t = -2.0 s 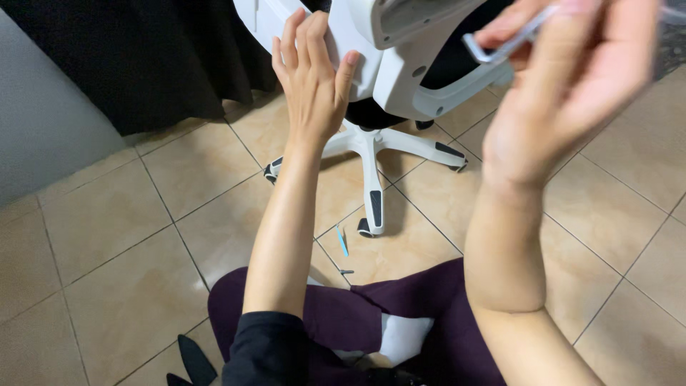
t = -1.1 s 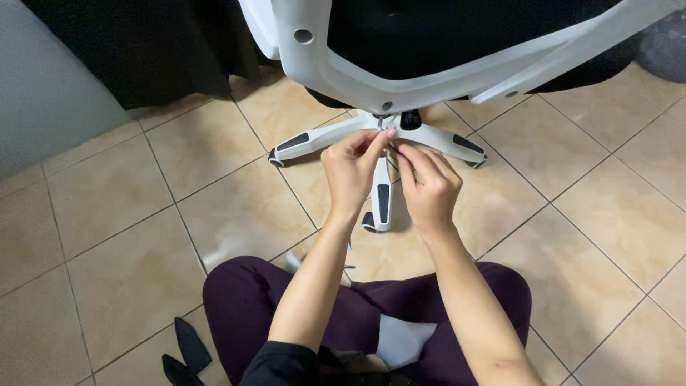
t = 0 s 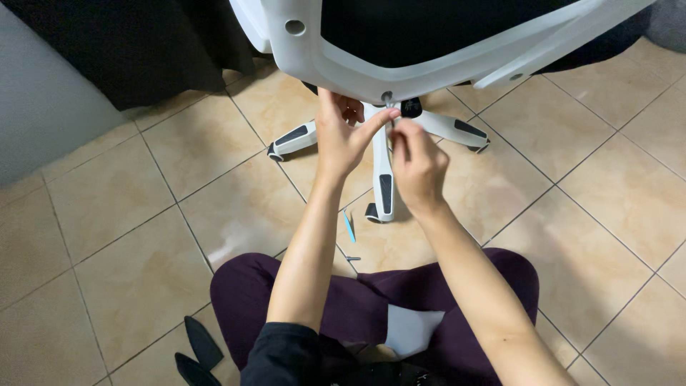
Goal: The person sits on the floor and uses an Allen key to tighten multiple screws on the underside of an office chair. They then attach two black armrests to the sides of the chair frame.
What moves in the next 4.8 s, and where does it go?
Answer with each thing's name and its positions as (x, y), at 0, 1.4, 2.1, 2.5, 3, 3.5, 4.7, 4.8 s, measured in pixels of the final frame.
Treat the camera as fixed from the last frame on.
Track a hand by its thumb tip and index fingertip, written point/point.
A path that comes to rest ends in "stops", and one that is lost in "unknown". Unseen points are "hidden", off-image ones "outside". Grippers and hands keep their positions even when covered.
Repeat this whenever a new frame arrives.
silver Allen key: (392, 122) (433, 77) (398, 128) (394, 195) (390, 260) (31, 279) (180, 276) (189, 276)
black and white office chair: (402, 64) (413, 69) (419, 80) stops
left hand: (390, 110)/(353, 86) (324, 97)/(367, 90) (331, 98)/(370, 92) (324, 99)/(366, 90) (347, 161)/(345, 149) (180, 256)/(170, 257) unknown
right hand: (392, 133)/(393, 123) (425, 63)/(442, 67) (387, 152)/(403, 127) (369, 128)/(379, 119) (419, 194)/(423, 192) (411, 238)/(413, 234) (294, 380)/(262, 329) (283, 363)/(260, 320)

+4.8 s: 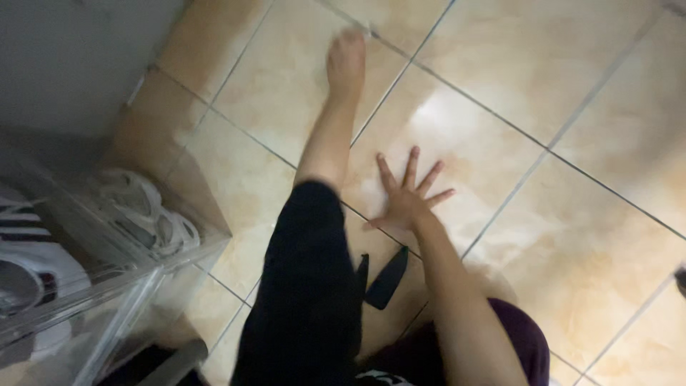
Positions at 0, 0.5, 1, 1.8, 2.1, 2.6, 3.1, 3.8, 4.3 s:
silver Allen key: (368, 32) outside hidden hidden hidden hidden hidden hidden hidden
left hand: (357, 52)/(355, 48) (572, 227)/(578, 214) outside unknown
right hand: (371, 227)/(384, 162) (590, 253)/(600, 229) outside outside outside outside outside outside outside

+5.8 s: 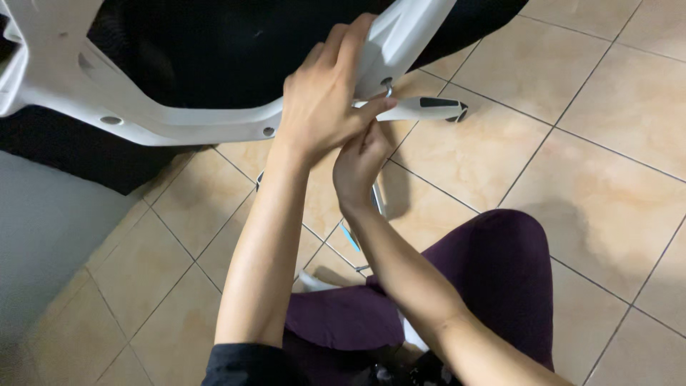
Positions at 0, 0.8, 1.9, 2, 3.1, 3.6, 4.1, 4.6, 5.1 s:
silver Allen key: (387, 96) (365, 117) (505, 126) (533, 121) (297, 243) (392, 263) (400, 184) (314, 153) (298, 179)
black and white office chair: (279, 86) (270, 84) (269, 81) (262, 82) (280, 81) (291, 103) (298, 117) (268, 137) (263, 79)
left hand: (390, 114)/(364, 24) (329, 82)/(349, 32) (306, 91)/(327, 69) (300, 100)/(315, 82) (194, 195)/(167, 165) unknown
right hand: (359, 121)/(350, 109) (352, 129)/(370, 134) (472, 133)/(470, 102) (570, 118)/(568, 77) (284, 259)/(280, 225) (389, 268)/(381, 260) (416, 193)/(417, 186) (309, 152)/(306, 141) (329, 182)/(335, 181)

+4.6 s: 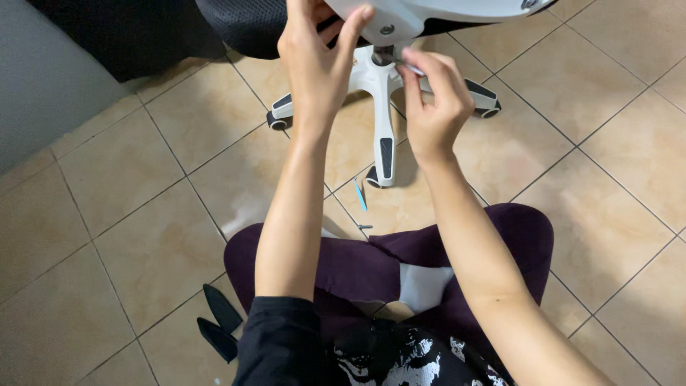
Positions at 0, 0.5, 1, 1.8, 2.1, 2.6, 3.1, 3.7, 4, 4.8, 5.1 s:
silver Allen key: (409, 66) (389, 87) (417, 48) (413, 50) (405, 41) (392, 41) (406, 39) (422, 35) (397, 53) hidden hidden
black and white office chair: (381, 32) outside stops
left hand: (365, 7)/outside (413, 82)/(391, 48) (421, 64)/(337, 9) (415, 39)/outside (417, 37)/outside (368, 32)/outside outside outside/(360, 10) (374, 7)/(385, 15) (407, 88)/(395, 78) (407, 95)/(387, 70)
right hand: (402, 65)/(410, 51) (416, 100)/(424, 100) (424, 66)/(424, 56) (428, 60)/(430, 49) (377, 69)/(375, 69) (376, 43)/(388, 72) outside (427, 46)/(440, 47) (390, 48)/(355, 68) (383, 60)/(396, 48) (381, 64)/(390, 55)

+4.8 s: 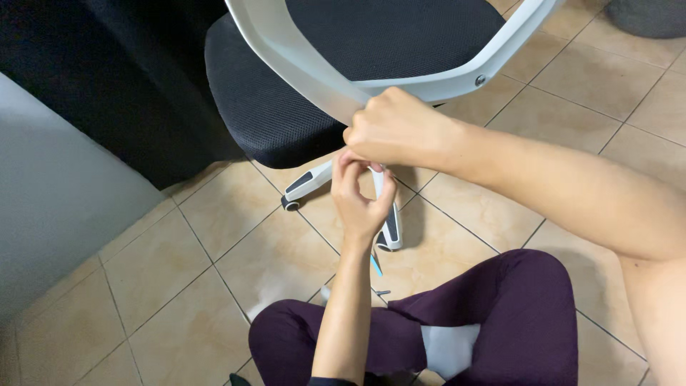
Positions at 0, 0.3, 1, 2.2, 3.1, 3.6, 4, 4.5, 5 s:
silver Allen key: hidden hidden (408, 124) (356, 147) (405, 131) (365, 146) (366, 138) (366, 125) (419, 252)
left hand: (387, 170)/(375, 164) (390, 174)/(368, 157) (384, 132)/(303, 87) (360, 146)/(326, 102) (326, 119)/(341, 98) (339, 156)/(338, 109) (310, 153)/(328, 112) (375, 142)/(328, 117) (378, 155)/(321, 121)
right hand: (364, 150)/(372, 140) (363, 153)/(369, 145) (434, 106)/(429, 101) (364, 134)/(359, 153) (424, 132)/(430, 130) (341, 150)/(335, 164) (339, 152)/(339, 150) (364, 102)/(373, 105) (385, 187)/(387, 192)

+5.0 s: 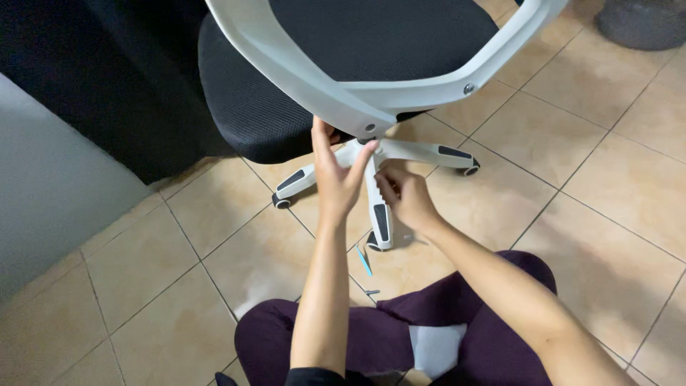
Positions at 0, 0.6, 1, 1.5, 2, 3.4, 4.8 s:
silver Allen key: (413, 238) (413, 238) (415, 230) (393, 201) (412, 123) (414, 115) (376, 78)
left hand: (378, 139)/(321, 100) (379, 270)/(375, 263) (384, 274)/(381, 267) (376, 229)/(363, 216) (395, 123)/(320, 77) (392, 117)/(338, 91) (377, 109)/(333, 90)
right hand: (383, 174)/(384, 179) (440, 262)/(437, 249) (418, 262)/(428, 246) (409, 225)/(409, 219) (422, 132)/(418, 125) (426, 113)/(426, 107) (380, 62)/(360, 99)

